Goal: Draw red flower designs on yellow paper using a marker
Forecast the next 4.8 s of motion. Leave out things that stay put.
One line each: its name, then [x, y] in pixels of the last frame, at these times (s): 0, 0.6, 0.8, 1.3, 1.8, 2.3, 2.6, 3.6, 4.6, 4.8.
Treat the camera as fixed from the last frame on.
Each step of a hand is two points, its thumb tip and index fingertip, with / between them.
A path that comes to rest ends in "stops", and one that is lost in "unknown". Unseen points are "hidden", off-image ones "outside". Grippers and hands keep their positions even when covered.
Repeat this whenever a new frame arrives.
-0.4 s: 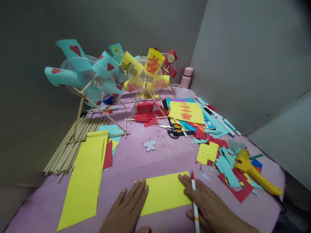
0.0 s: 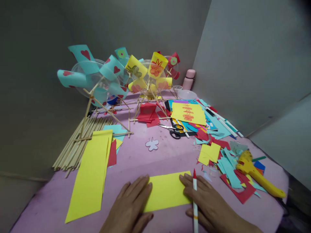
yellow paper rectangle: [165, 192] [165, 190] [165, 190] [165, 190] [165, 183] [165, 190] [164, 190] [166, 187] stops
white marker with red tip: [195, 202] [189, 198] [189, 199] [199, 199] [206, 189] [206, 189] [185, 188] [197, 176] [190, 182] [191, 188]
pale butterfly-shaped cutout template: [152, 144] [152, 144] [152, 144] [152, 144] [152, 144] [152, 144] [152, 144] [156, 144] [166, 179] [168, 187]
left hand: [147, 210]/[153, 185] [170, 206]/[170, 185] [167, 205]/[168, 187] [149, 210]/[154, 193] [141, 194]/[144, 192] [138, 190]/[142, 195] [156, 198]/[159, 183] [153, 144]/[157, 152] unknown
right hand: [189, 210]/[182, 197] [181, 208]/[171, 188] [181, 205]/[172, 189] [190, 200]/[181, 188] [190, 185]/[195, 189] [190, 186]/[195, 188] [176, 196]/[172, 186] [183, 175]/[181, 172] [182, 181]/[183, 185] [185, 186]/[181, 189]

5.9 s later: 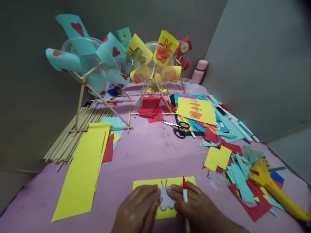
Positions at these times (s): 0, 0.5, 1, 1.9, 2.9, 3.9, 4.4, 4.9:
white marker with red tip: [186, 208] [198, 211] [189, 216] [197, 213] [190, 216] [189, 214] stops
left hand: [155, 204]/[161, 196] [164, 221]/[167, 209] [162, 219]/[166, 209] [162, 215]/[168, 206] unknown
right hand: [175, 211]/[171, 207] [183, 210]/[176, 207] [182, 216]/[176, 217] [184, 208]/[177, 204] [181, 210]/[177, 214] [175, 217]/[175, 213] stops

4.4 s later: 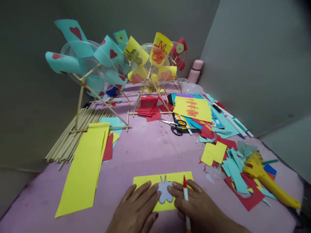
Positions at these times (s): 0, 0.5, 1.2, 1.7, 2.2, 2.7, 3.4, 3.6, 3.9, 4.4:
left hand: [154, 211]/[161, 195] [157, 222]/[162, 198] [156, 219]/[162, 198] [156, 218]/[162, 198] [167, 217]/[164, 198] [169, 214]/[169, 194] [162, 206]/[168, 193] stops

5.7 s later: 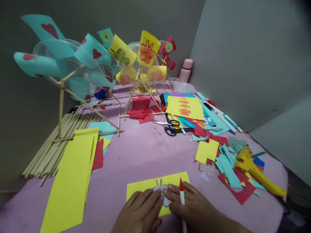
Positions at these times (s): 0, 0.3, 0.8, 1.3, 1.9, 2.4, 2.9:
white marker with red tip: [183, 208] [182, 207] [182, 207] [185, 202] [181, 182] [178, 186] [184, 190]
pale butterfly-shaped cutout template: [161, 194] [161, 195] [161, 196] [160, 196] [161, 197] [161, 199] [152, 192]
left hand: [161, 213]/[166, 200] [154, 213]/[161, 195] [156, 219]/[163, 207] [162, 211]/[167, 204] [166, 214]/[158, 193] [165, 218]/[158, 195] [153, 199]/[155, 196]
right hand: [173, 217]/[168, 211] [171, 219]/[168, 211] [174, 218]/[167, 210] [181, 206]/[172, 198] [173, 190]/[172, 188] [171, 196]/[172, 188] [167, 189]/[176, 184]

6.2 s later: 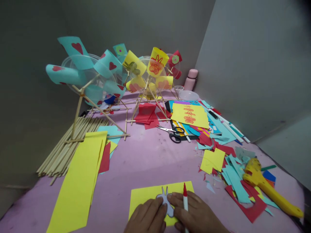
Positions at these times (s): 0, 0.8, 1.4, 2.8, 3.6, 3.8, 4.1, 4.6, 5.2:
white marker with red tip: [186, 212] [188, 222] [189, 221] [187, 218] [188, 220] [188, 220] [188, 219] [210, 211] [191, 220]
left hand: [159, 216]/[166, 207] [157, 222]/[164, 210] [131, 211]/[136, 197] [163, 224]/[168, 210] unknown
right hand: [174, 215]/[170, 210] [178, 223]/[173, 221] [180, 226]/[173, 222] [175, 228]/[171, 215] [179, 224]/[177, 225] [178, 221]/[176, 225] [180, 219]/[175, 217] [197, 204]/[191, 198] [180, 219]/[175, 219]

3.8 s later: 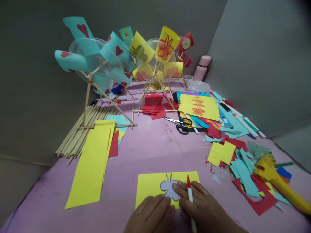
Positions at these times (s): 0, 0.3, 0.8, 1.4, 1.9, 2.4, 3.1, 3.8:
white marker with red tip: [191, 205] [192, 205] [214, 200] [194, 206] [194, 206] [195, 202] [196, 200] [194, 204]
right hand: [182, 205]/[179, 208] [183, 204]/[179, 202] [202, 192]/[196, 187] [183, 204]/[179, 204] [185, 206]/[180, 206] [181, 198]/[177, 199] [183, 195]/[179, 198] [188, 198]/[177, 199]

